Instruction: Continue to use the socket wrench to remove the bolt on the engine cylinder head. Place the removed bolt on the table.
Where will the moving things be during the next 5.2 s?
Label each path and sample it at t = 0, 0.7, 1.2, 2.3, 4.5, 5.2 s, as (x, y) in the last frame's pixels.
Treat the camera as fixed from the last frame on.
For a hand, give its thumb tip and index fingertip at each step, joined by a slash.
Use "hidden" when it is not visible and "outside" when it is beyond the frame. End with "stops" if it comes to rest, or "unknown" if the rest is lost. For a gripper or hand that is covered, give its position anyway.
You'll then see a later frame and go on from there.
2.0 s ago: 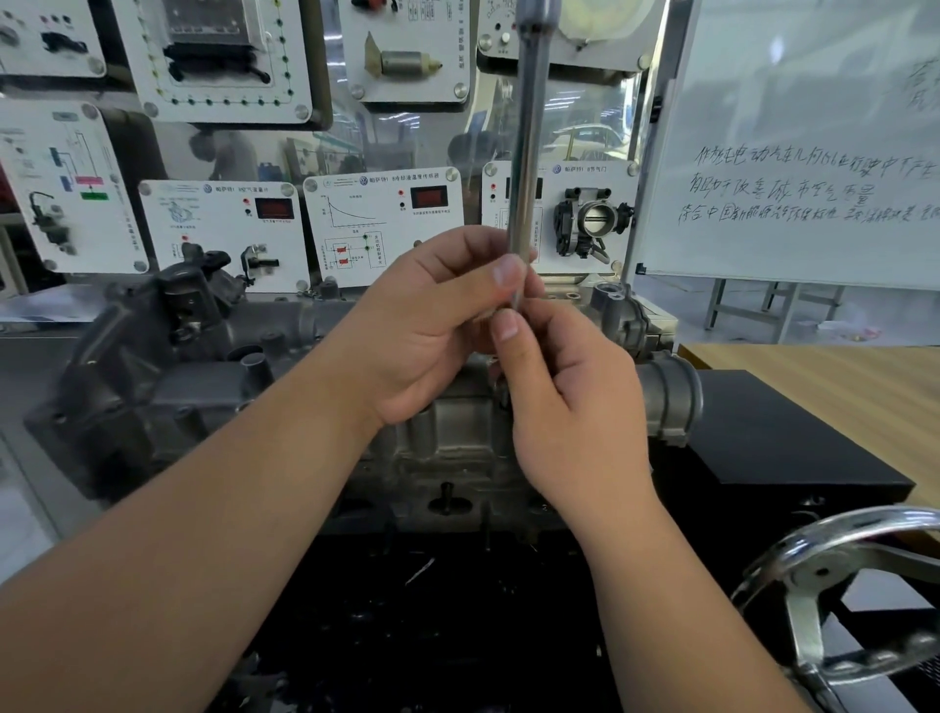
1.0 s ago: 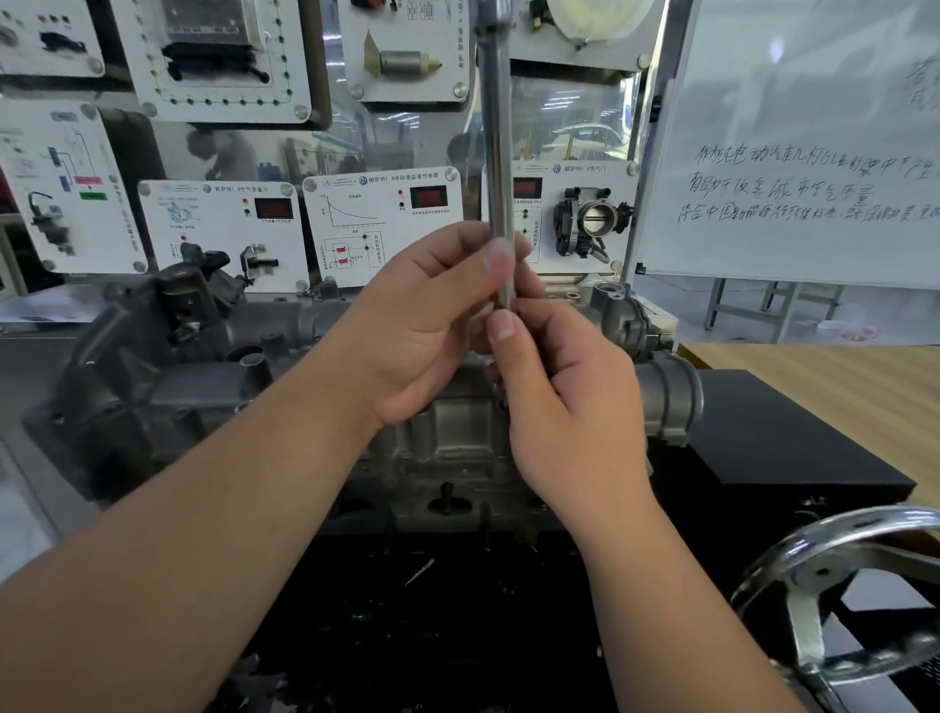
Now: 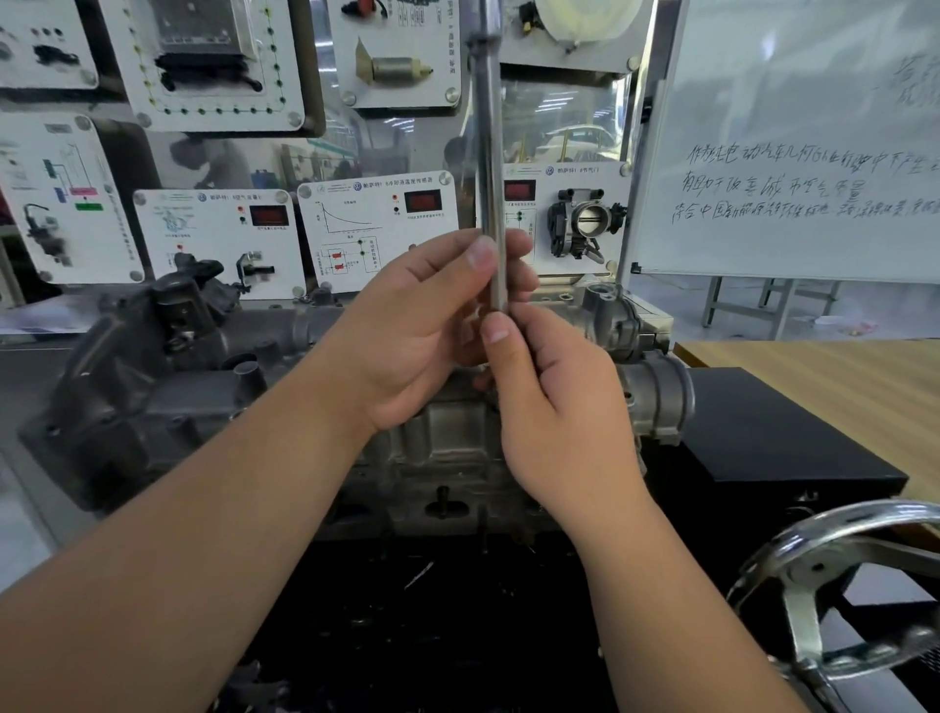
chrome socket wrench extension bar: (491, 184) (476, 185) (440, 174) (428, 213) hidden (597, 207)
small metal bolt: (495, 392) (495, 387) (495, 380) (655, 384) hidden hidden
left hand: (490, 260)/(532, 262) (511, 276)/(520, 296) (470, 237)/(506, 266) (465, 225)/(474, 262) unknown
right hand: (495, 311)/(472, 330) (470, 398)/(509, 384) (471, 379)/(490, 346) (646, 386)/(629, 355) unknown

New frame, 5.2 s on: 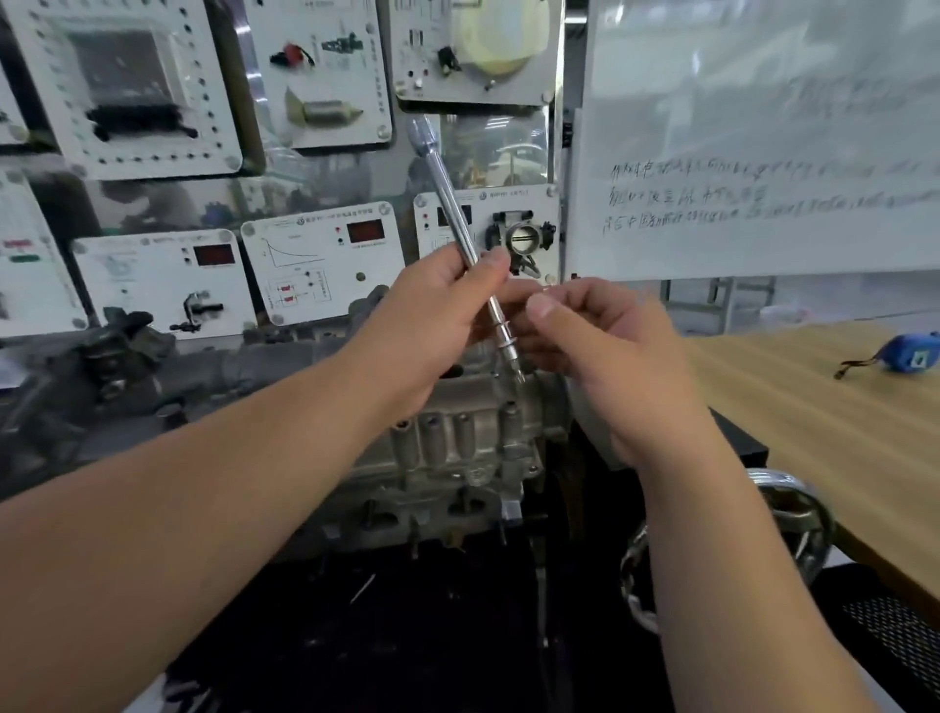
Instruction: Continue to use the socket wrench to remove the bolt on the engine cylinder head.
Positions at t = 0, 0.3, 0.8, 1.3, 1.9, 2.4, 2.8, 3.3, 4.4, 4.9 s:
chrome socket wrench extension bar: (467, 247) (486, 257) (491, 260) (523, 248) (530, 258) (523, 264) (509, 257) stops
left hand: (506, 251)/(511, 274) (519, 277)/(525, 297) (511, 263)/(533, 291) (539, 109)/(572, 138) (545, 112)/(556, 164) (533, 186)/(556, 199) (504, 222)/(550, 217) (521, 237)/(548, 240) (514, 244)/(537, 255) (519, 265)/(516, 267)
right hand: (532, 300)/(521, 305) (495, 340)/(484, 325) (490, 351)/(484, 340) (498, 338)/(506, 331) (501, 343)/(497, 350) (498, 349)/(503, 351) (509, 349)/(502, 341) (511, 348)/(507, 324) (507, 344)/(502, 332) (501, 347)/(494, 336)

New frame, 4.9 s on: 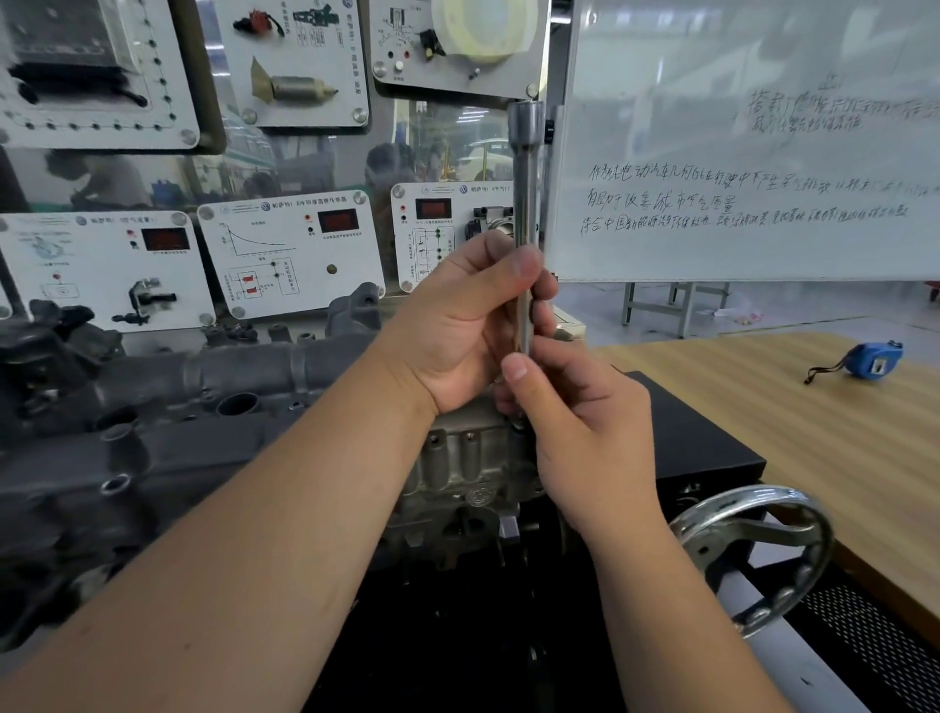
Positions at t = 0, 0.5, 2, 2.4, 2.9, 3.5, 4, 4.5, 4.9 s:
left hand: (551, 272)/(531, 271) (549, 260)/(543, 267) (525, 242)/(574, 261) (543, 267)/(537, 269) (565, 262)/(551, 261) (536, 254)/(557, 260) (531, 249)/(566, 253) (546, 227)/(561, 255) (535, 254)/(561, 262)
right hand: (514, 360)/(503, 346) (513, 360)/(504, 338) (520, 342)/(507, 346) (512, 354)/(516, 342) (498, 359)/(512, 334) (507, 355)/(510, 338) (527, 352)/(521, 332) (524, 352)/(515, 332) (501, 361)/(504, 339)

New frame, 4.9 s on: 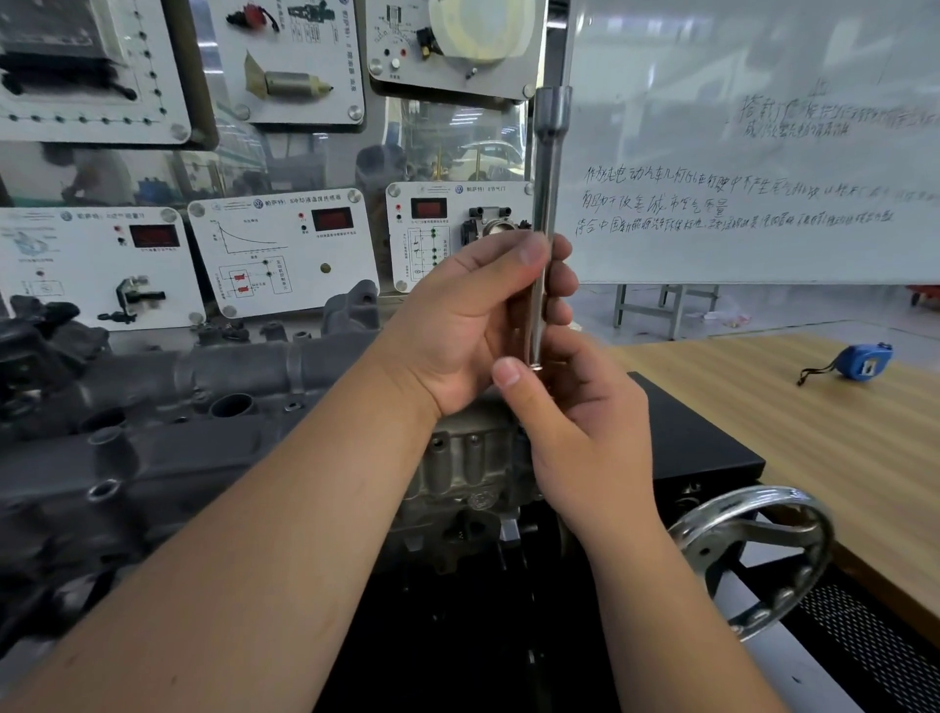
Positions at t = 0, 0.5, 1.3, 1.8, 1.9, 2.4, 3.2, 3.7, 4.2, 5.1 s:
left hand: (543, 250)/(570, 258) (528, 239)/(571, 241) (533, 243)/(568, 250) (528, 229)/(580, 243) (532, 232)/(572, 247) (526, 228)/(583, 248) (539, 241)/(575, 253) (542, 244)/(585, 251) (521, 221)/(577, 243) (535, 245)/(554, 250)
right hand: (508, 359)/(509, 337) (539, 348)/(514, 332) (528, 353)/(520, 329) (538, 347)/(519, 325) (535, 349)/(521, 322) (538, 347)/(523, 339) (533, 344)/(524, 328) (536, 349)/(523, 343) (534, 350)/(509, 345) (527, 350)/(528, 327)

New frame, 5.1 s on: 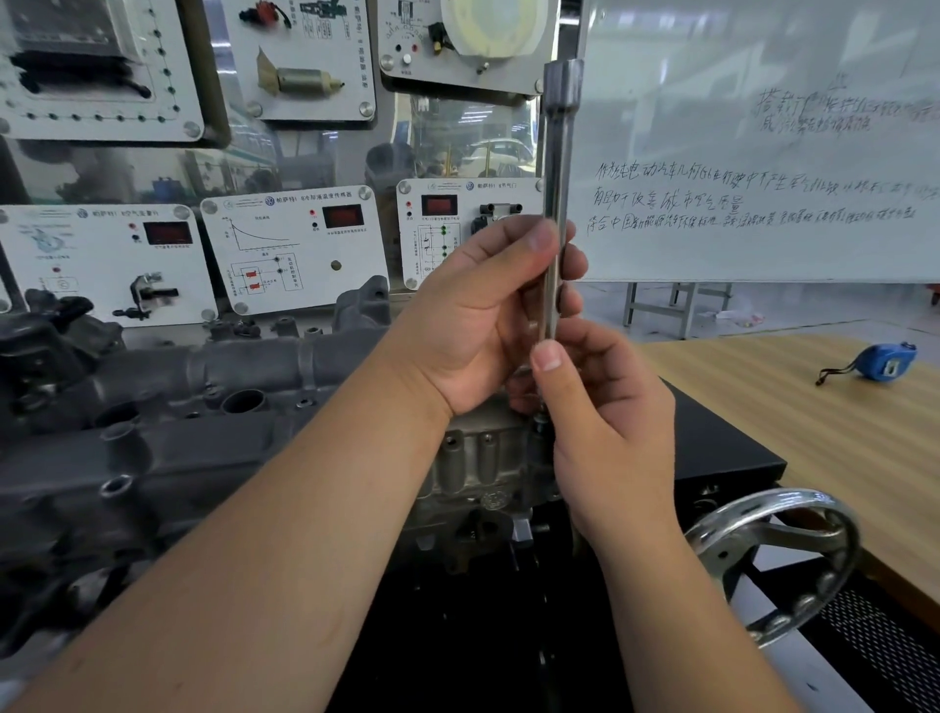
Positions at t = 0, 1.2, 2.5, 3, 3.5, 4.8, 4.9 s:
left hand: (553, 238)/(573, 242) (561, 244)/(574, 252) (591, 228)/(569, 268) (582, 262)/(544, 267) (566, 242)/(589, 260) (573, 261)/(544, 266) (566, 227)/(570, 255)
right hand: (544, 346)/(545, 322) (542, 349)/(542, 327) (537, 354)/(534, 337) (539, 355)/(537, 330) (545, 351)/(537, 330) (555, 346)/(527, 333) (555, 347)/(529, 335)

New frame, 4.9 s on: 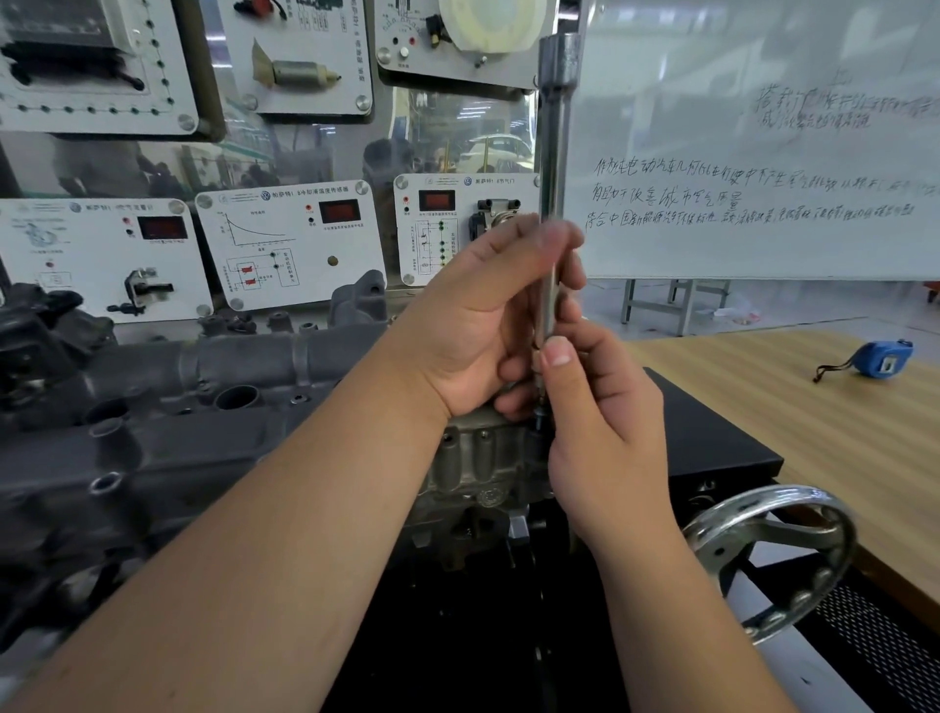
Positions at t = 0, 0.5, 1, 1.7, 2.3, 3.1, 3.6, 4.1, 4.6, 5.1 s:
chrome socket wrench extension bar: (551, 221) (546, 220) (554, 220) (549, 217) (563, 212) (553, 205) (558, 209) (568, 209) (560, 208) (545, 206)
left hand: (564, 219)/(567, 248) (581, 245)/(561, 256) (561, 247)/(551, 257) (568, 209)/(590, 246) (542, 220)/(593, 241) (566, 260)/(557, 252) (565, 249)/(565, 253) (549, 228)/(598, 238) (544, 222)/(590, 237) (548, 223)/(590, 245)
right hand: (553, 342)/(526, 330) (545, 341)/(533, 336) (538, 348)/(532, 320) (544, 342)/(524, 340) (556, 339)/(528, 337) (527, 348)/(532, 322) (537, 344)/(542, 319) (552, 338)/(520, 337) (557, 336)/(522, 340) (543, 344)/(527, 338)

